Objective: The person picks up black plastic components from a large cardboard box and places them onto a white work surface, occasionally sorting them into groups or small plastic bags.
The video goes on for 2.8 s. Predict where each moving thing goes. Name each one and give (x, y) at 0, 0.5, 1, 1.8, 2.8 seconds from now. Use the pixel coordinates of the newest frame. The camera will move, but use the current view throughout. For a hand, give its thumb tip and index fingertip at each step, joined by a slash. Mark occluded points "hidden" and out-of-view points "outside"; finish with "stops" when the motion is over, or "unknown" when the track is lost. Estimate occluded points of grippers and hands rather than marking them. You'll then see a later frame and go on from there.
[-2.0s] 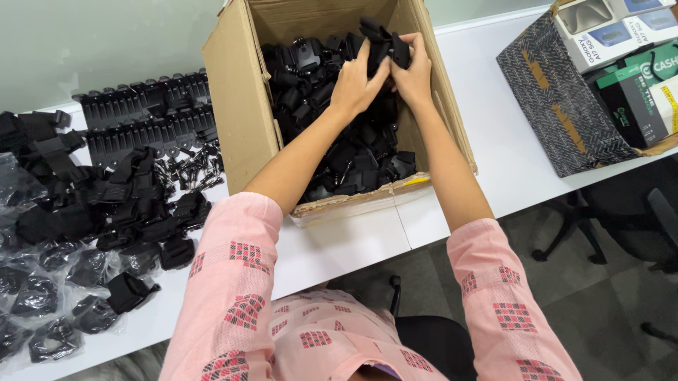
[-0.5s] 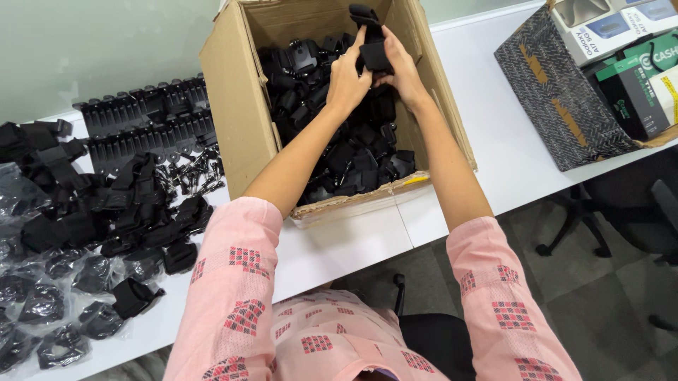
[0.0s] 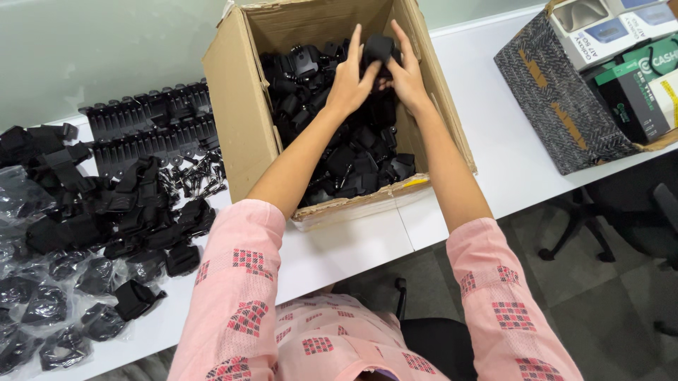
black strap mount: (379, 51) (374, 59) (374, 54) (361, 68) (147, 203)
left hand: (379, 60)/(355, 19) (365, 55)/(361, 37) (369, 56)/(362, 44) (351, 79)/(338, 58) (142, 219)/(134, 212)
right hand: (384, 54)/(393, 25) (393, 57)/(376, 44) (373, 62)/(380, 37) (360, 77)/(383, 47) (153, 210)/(160, 186)

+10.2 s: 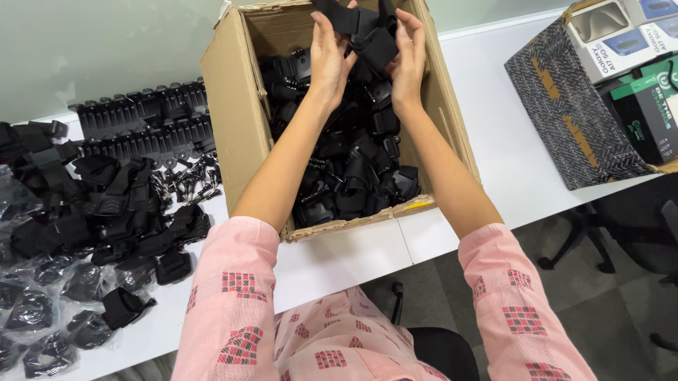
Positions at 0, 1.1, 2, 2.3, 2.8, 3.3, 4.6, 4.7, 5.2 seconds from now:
black strap mount: (366, 32) (371, 31) (371, 31) (368, 40) (353, 41) (346, 42) (139, 138) (129, 162) (142, 170)
left hand: (314, 17)/(337, 0) (343, 22)/(343, 6) (329, 17)/(355, 4) (352, 30)/(348, 11) (338, 29)/(327, 9) (331, 30)/(323, 12) (130, 134)/(117, 132) (124, 154)/(110, 154) (135, 167)/(123, 168)
right hand: (402, 31)/(399, 14) (412, 25)/(403, 14) (375, 39)/(380, 21) (376, 42)/(382, 15) (350, 63)/(362, 54) (346, 87)/(362, 56) (152, 139)/(152, 121) (151, 167)/(141, 146) (174, 184)/(151, 164)

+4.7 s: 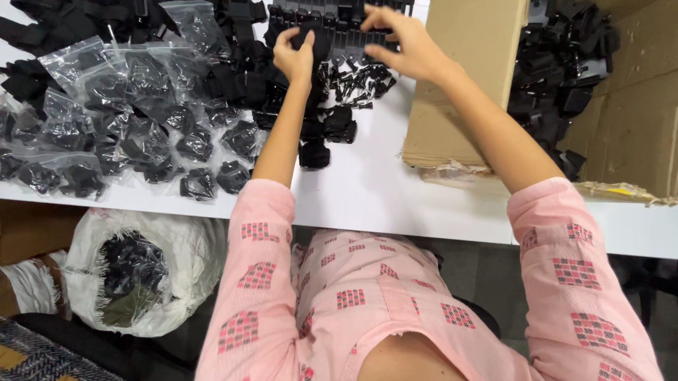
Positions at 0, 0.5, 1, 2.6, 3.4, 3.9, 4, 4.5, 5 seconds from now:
black strap mount: (311, 40) (307, 55) hidden hidden hidden hidden hidden hidden hidden
black strap mount: hidden hidden hidden hidden (675, 54) outside outside outside outside
left hand: (313, 30)/(299, 26) (304, 50)/(292, 47) (326, 28)/(315, 11) unknown
right hand: (370, 49)/(371, 23) (374, 76)/(364, 46) (387, 69)/(379, 39) (581, 136)/(571, 120) outside outside outside outside outside

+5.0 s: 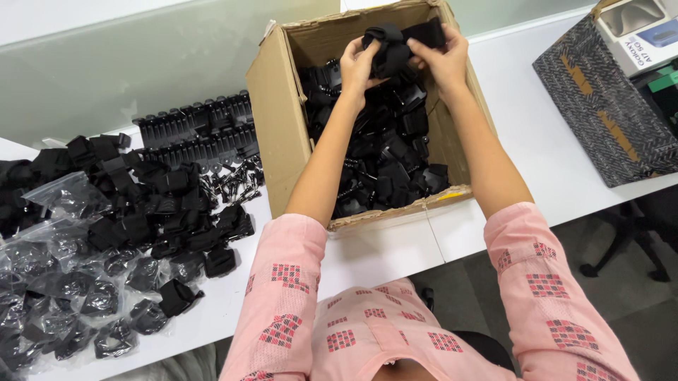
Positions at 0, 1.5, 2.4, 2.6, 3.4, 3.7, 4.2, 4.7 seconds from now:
black strap mount: (396, 48) (385, 45) (395, 27) (394, 30) (411, 36) (414, 36) (414, 38) (392, 48)
left hand: (378, 42)/(373, 38) (368, 34)/(364, 38) (380, 30)/(373, 15) (403, 39)/(378, 11) (415, 55)/(392, 18) (413, 53)/(393, 17) (401, 50)/(388, 12) (382, 41)/(387, 22)
right hand: (412, 40)/(422, 34) (407, 59)/(419, 6) (413, 46)/(418, 12) (417, 44)/(420, 10) (429, 40)/(421, 25) (439, 36)/(421, 31) (443, 20)/(411, 19) (406, 52)/(404, 11)

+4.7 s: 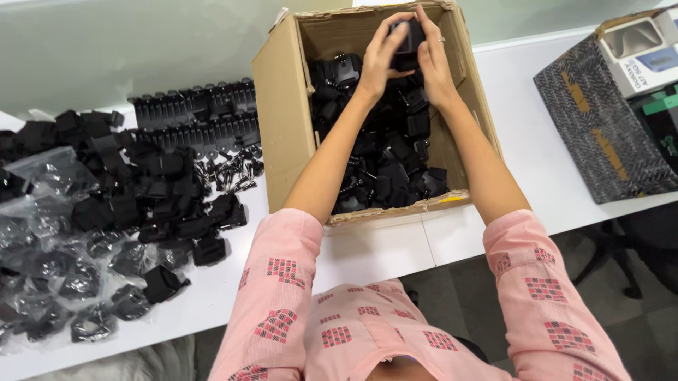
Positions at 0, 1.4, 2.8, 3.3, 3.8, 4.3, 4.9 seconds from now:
black strap mount: (406, 44) (194, 183) (223, 169) stops
left hand: (397, 36)/(404, 17) (192, 182)/(183, 189) (402, 82)/(395, 83) (392, 75)/(389, 74) (392, 70)/(390, 65) (392, 62)/(392, 58) (389, 59)/(391, 51)
right hand: (421, 49)/(422, 7) (239, 188)/(204, 177) (425, 85)/(430, 85) (408, 129)/(407, 112) (414, 91)/(418, 73) (417, 85)/(420, 70) (435, 48)/(439, 42)

